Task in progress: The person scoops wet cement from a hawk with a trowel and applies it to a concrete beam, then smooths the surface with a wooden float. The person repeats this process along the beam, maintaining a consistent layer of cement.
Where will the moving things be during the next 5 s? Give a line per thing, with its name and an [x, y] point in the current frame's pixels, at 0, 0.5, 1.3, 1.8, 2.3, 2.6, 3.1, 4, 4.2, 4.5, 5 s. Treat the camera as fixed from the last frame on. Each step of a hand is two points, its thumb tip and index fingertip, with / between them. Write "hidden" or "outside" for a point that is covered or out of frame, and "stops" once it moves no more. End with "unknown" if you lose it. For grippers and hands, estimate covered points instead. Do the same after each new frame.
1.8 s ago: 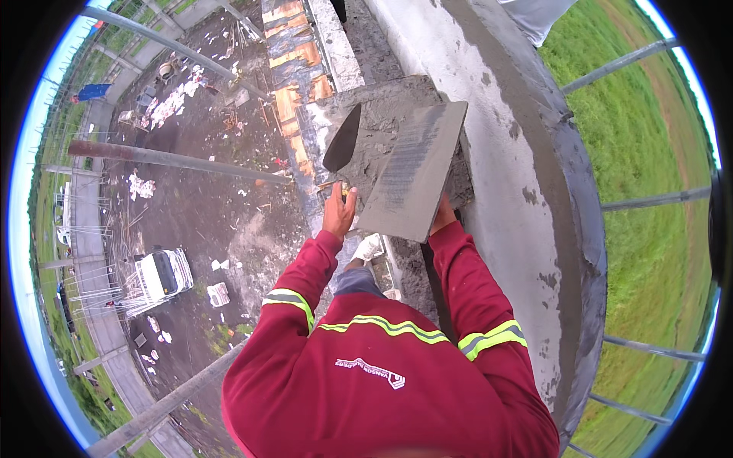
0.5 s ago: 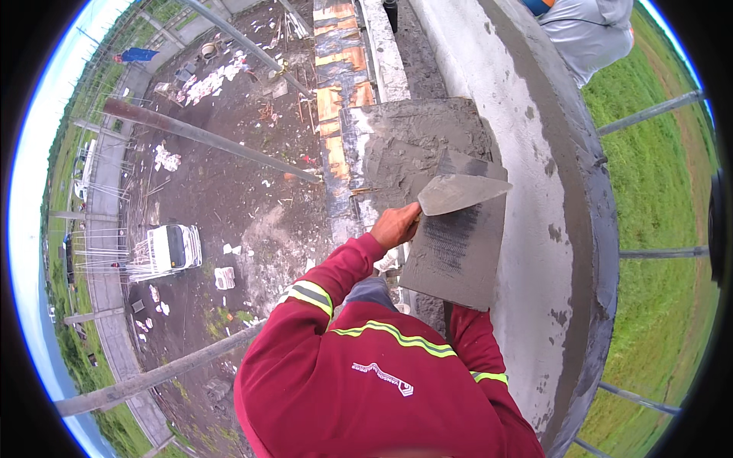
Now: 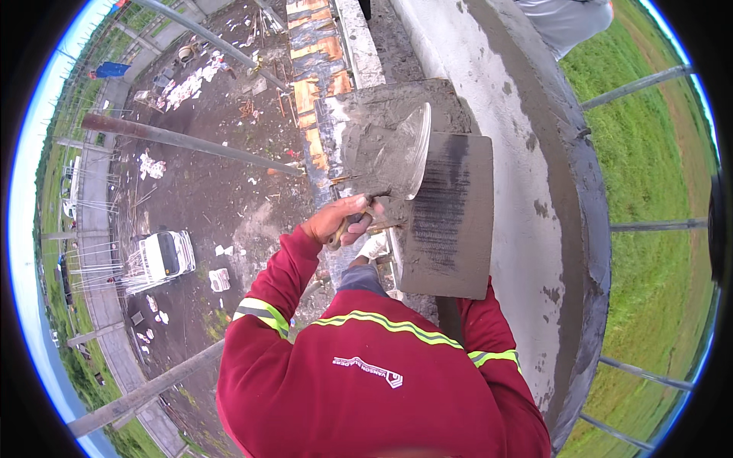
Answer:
pointed steel trowel: [399, 166] [391, 224] [383, 165] [381, 135] [372, 162] [358, 155] [407, 171] [460, 335] [460, 325] [458, 320] [466, 354]
rectangular wooden float: [447, 215] [458, 195] [432, 216] [427, 238] [445, 235] [432, 241] [438, 283] [368, 408] [387, 435] [416, 447] [428, 440]
left hand: [360, 198]/[376, 214] [363, 255]/[358, 241] [378, 188]/[374, 179] [364, 179]/[360, 172] [329, 195]/[330, 183] [311, 172]/[314, 164] [374, 185]/[380, 172] [432, 334]/[438, 323] [432, 327]/[440, 315] [430, 322]/[437, 313] [446, 358]/[443, 354]
right hand: [466, 219]/[449, 218] [468, 193]/[453, 195] [442, 206]/[428, 211] [441, 224]/[447, 243] [457, 231]/[468, 234] [438, 242]/[452, 233] [436, 284]/[450, 279] [364, 419]/[356, 416] [383, 445]/[379, 440] outside/[408, 456] [430, 449]/[433, 447]

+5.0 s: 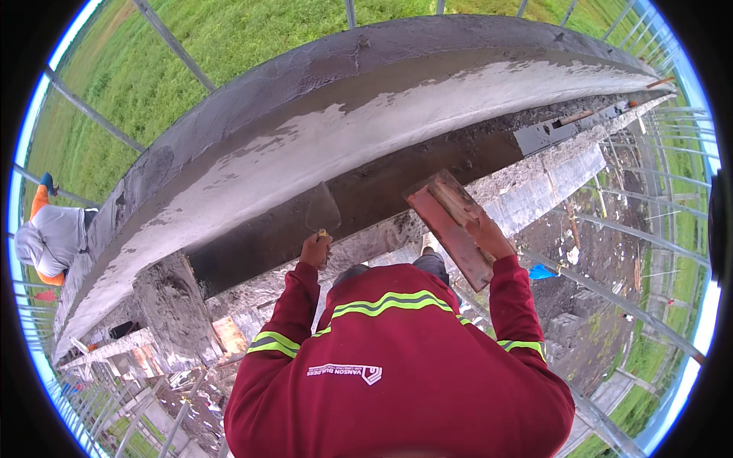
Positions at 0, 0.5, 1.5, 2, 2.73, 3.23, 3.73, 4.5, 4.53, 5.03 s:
pointed steel trowel: [323, 213] [391, 180] [380, 187] [507, 139] [518, 136] [511, 126] [509, 132] stops
rectangular wooden float: [454, 228] [426, 204] [327, 229] [454, 108] [395, 79] [478, 67] [425, 63] [473, 88] [466, 92] [470, 82]
left hand: [330, 238]/[329, 240] [401, 226]/[409, 226] [325, 248]/[312, 238] [451, 114]/[430, 118] [384, 60]/[365, 72] [473, 54]/[456, 57] [417, 45]/[400, 54] [467, 69]/[452, 75] [459, 73]/[443, 79] [460, 65]/[444, 70]
right hand: [467, 223]/[471, 212] [427, 226]/[409, 205] [431, 216]/[429, 207] [523, 157]/[524, 163] [530, 154]/[533, 162] [523, 143]/[525, 151] [520, 147]/[523, 156] stops

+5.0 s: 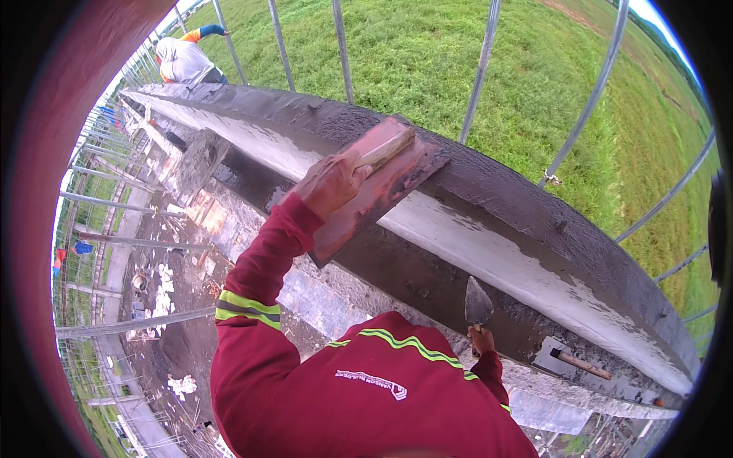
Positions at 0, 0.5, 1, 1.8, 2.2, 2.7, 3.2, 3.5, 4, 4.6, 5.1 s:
pointed steel trowel: [478, 307] [475, 305] [474, 306] [478, 312] [475, 302] [478, 313] [476, 325] stops
rectangular wooden float: [369, 185] [365, 165] [392, 177] [354, 181] [426, 189] [379, 156] [447, 159] [453, 183] [433, 167] [400, 154] [495, 165]
left hand: [361, 164]/[349, 160] [353, 147]/[342, 145] [388, 158]/[375, 155] [352, 165]/[340, 164] [430, 173]/[417, 166] [375, 147]/[371, 132] [449, 153]/[444, 142] [450, 174]/[450, 157] [437, 162]/[435, 145] [399, 149]/[398, 131] [497, 159]/[492, 143]
right hand: [470, 327]/[469, 335] [469, 325]/[469, 335] [467, 325]/[468, 335] [469, 331]/[470, 340] [467, 323]/[467, 333] [468, 333]/[468, 343] [461, 342]/[458, 352] stops

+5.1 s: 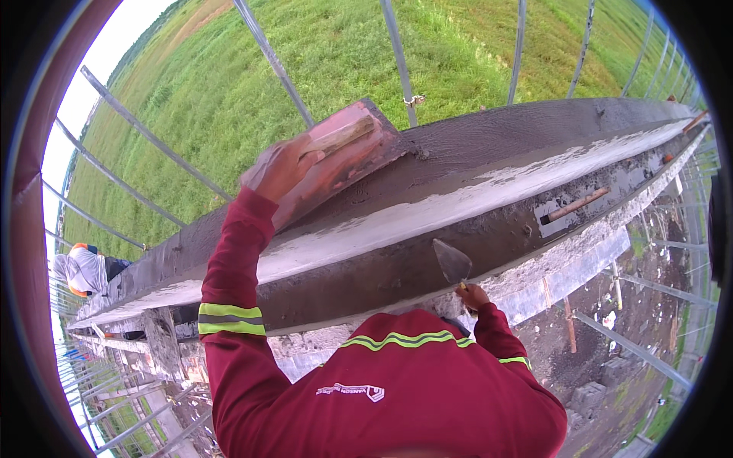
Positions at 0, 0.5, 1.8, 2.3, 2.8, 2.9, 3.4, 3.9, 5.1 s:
rectangular wooden float: [326, 160] [331, 153] [233, 224] [349, 216] [472, 186] [473, 187] [315, 230] [286, 201] [415, 95]
left hand: [321, 156]/[310, 145] [331, 146]/[323, 135] [230, 224]/[220, 209] [335, 220]/[318, 209] [491, 176]/[471, 168] [493, 174]/[474, 170] [314, 231]/[297, 223] [272, 202]/[260, 197] [399, 83]/[408, 66]

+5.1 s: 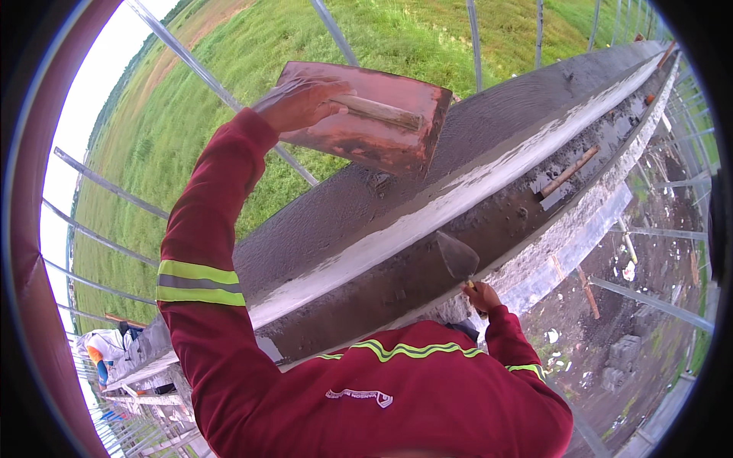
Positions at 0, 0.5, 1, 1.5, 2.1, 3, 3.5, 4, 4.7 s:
rectangular wooden float: [361, 117] [378, 135] [313, 169] [313, 267] [412, 240] [282, 233] [233, 271] [298, 223] [254, 255]
left hand: [340, 110]/[347, 88] [359, 126]/[374, 110] [303, 163]/[301, 148] [295, 278]/[280, 261] [416, 223]/[403, 222] [274, 234]/[263, 224] [226, 269]/[218, 259] [297, 215]/[288, 208] [246, 257]/[239, 242]

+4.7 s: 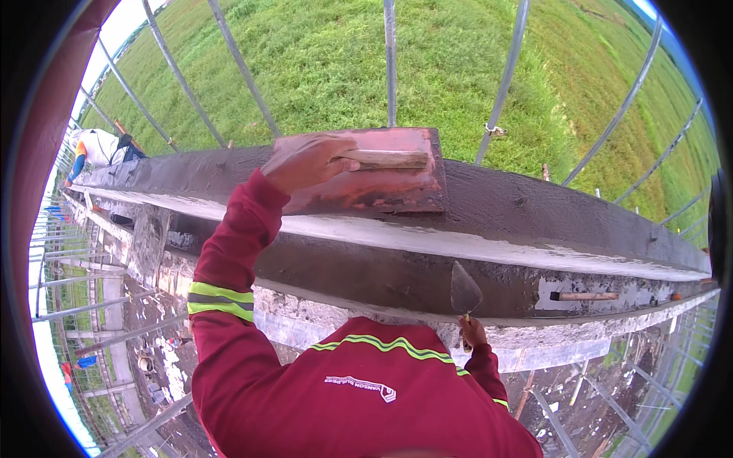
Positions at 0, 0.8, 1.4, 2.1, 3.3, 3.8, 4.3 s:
pointed steel trowel: [465, 293] [455, 304] [456, 317] [459, 308] [444, 308] [448, 295] [457, 303]
rectangular wooden float: [361, 172] [277, 119] [312, 150] [491, 174] [272, 154] [259, 107] [278, 201]
left hand: [355, 167]/[352, 148] [274, 111]/[267, 114] [316, 138]/[303, 151] [505, 168]/[490, 175] [277, 147]/[267, 147] [220, 114]/[218, 95] [261, 218]/[272, 206]
right hand: [461, 319]/[461, 328] [450, 329]/[451, 339] [449, 341]/[448, 352] [445, 335]/[443, 347] [434, 331]/[435, 343] [441, 327]/[442, 337] [449, 334]/[451, 345]

